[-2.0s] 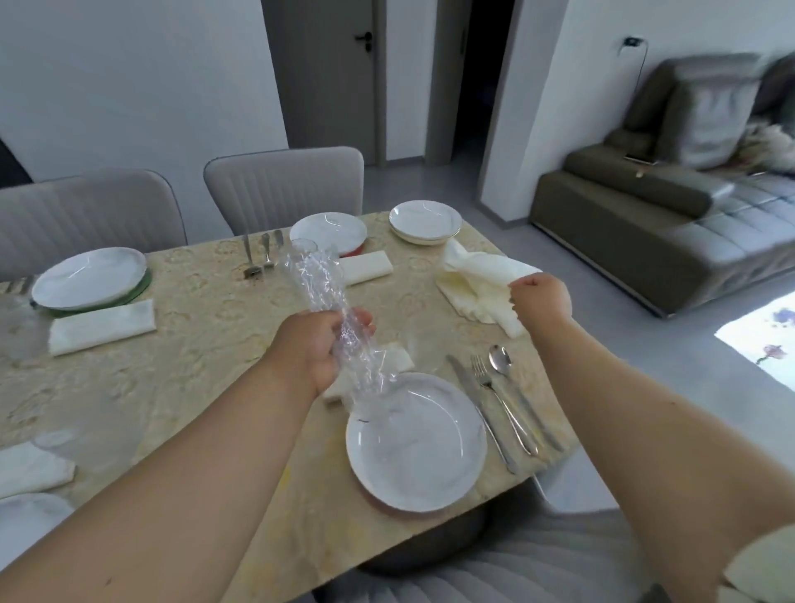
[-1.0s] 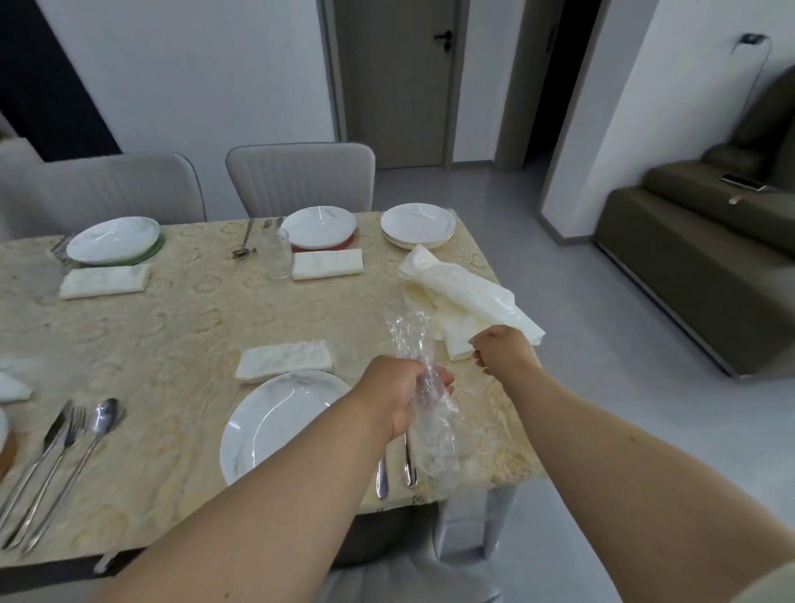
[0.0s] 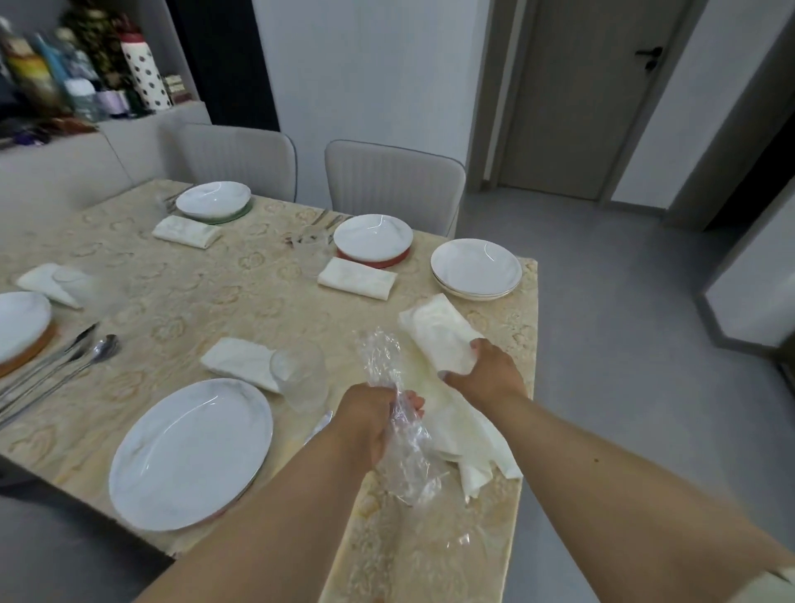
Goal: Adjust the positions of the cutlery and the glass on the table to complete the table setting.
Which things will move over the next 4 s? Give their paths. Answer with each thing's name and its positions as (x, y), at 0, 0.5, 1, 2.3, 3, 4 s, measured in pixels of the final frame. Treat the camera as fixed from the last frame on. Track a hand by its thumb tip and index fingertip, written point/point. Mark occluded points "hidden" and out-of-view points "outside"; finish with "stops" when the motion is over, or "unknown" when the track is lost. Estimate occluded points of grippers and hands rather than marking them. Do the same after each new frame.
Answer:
clear plastic wrapper: (400, 420) (391, 366) (416, 327) (414, 392) (412, 408) (420, 404)
bunch of cream cloth napkins: (455, 388) (471, 373) (483, 384) (489, 383) (467, 376) (471, 358)
left hand: (399, 399)/(396, 395) (391, 349)/(375, 343) (411, 308)/(419, 311) (390, 351)/(423, 354) (385, 371)/(392, 368) (421, 296)/(433, 314)
right hand: (441, 370)/(474, 342) (471, 297)/(469, 296) (433, 282)/(444, 296) (419, 367)/(410, 365) (462, 325)/(454, 325) (460, 314)/(449, 316)

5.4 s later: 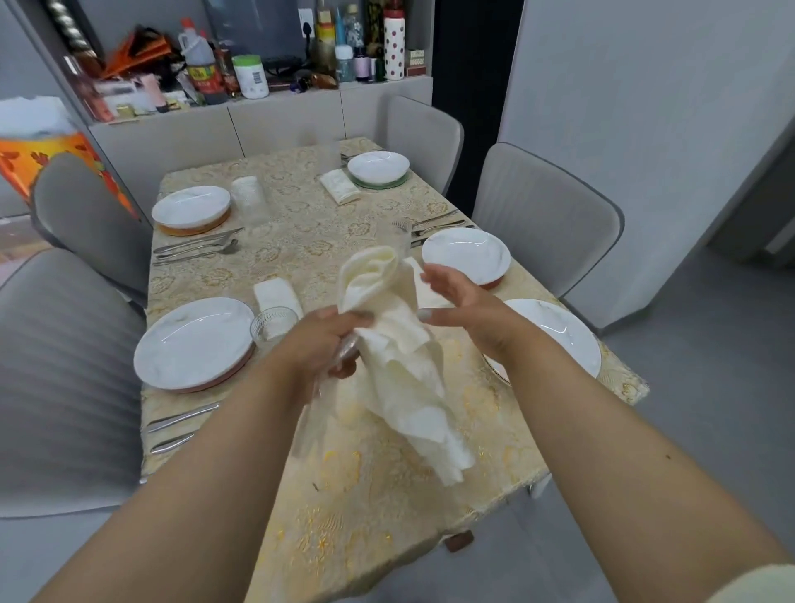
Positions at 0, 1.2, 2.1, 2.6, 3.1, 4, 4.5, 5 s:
clear plastic wrapper: (323, 395) hidden (335, 509) (358, 470) (384, 392) (547, 351) (526, 357) (443, 380)
bunch of cream cloth napkins: (397, 354) (377, 428) (402, 446) (406, 395) (458, 354) (535, 343) (526, 358) (444, 381)
stack of gold-rimmed white plates: (550, 338) (550, 338) (550, 338) (550, 338) (550, 338) (550, 338) (529, 354) (449, 383)
left hand: (373, 321)/(366, 329) (338, 398)/(300, 395) (347, 439)/(345, 459) (384, 380)/(386, 405) (438, 318)/(431, 327) (522, 331)/(508, 322) (508, 343)/(471, 352) (434, 369)/(407, 377)
right hand: (415, 316)/(419, 269) (429, 399)/(402, 383) (395, 416)/(407, 384) (395, 363)/(389, 349) (475, 341)/(481, 330) (547, 328)/(554, 333) (526, 345)/(567, 328) (448, 369)/(479, 342)

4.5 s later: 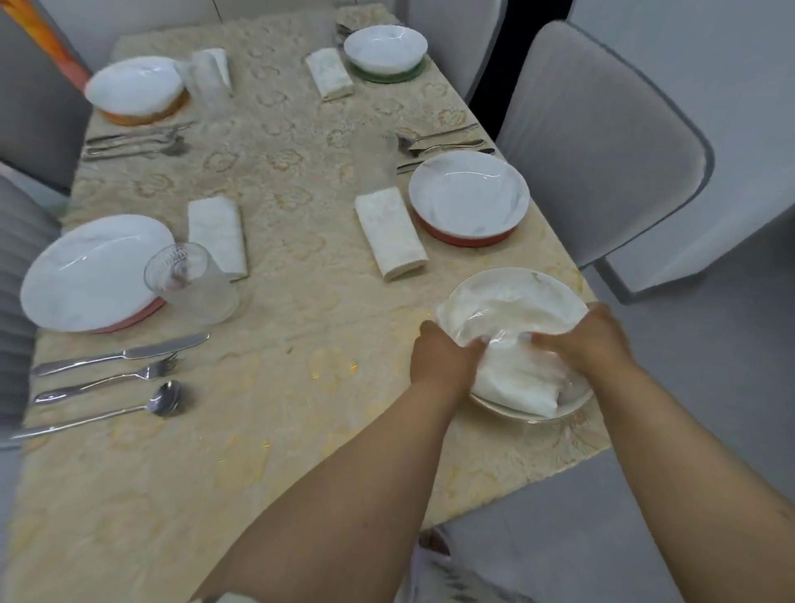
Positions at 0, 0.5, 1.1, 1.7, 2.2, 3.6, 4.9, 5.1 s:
clear plastic wrapper: (512, 351) (390, 370) (264, 383) outside outside outside outside (6, 173)
bunch of cream cloth napkins: (512, 351) (390, 373) (264, 388) outside outside outside outside (6, 174)
stack of gold-rimmed white plates: (517, 346) (397, 375) (275, 397) outside outside outside outside (7, 174)
left hand: (489, 332)/(442, 332) (374, 359)/(346, 358) (227, 382)/(205, 376) outside outside outside outside outside
right hand: (515, 335)/(580, 315) (398, 358)/(453, 321) (270, 368)/(337, 320) outside/(14, 332) outside outside outside/(41, 146) (1, 165)/(50, 157)

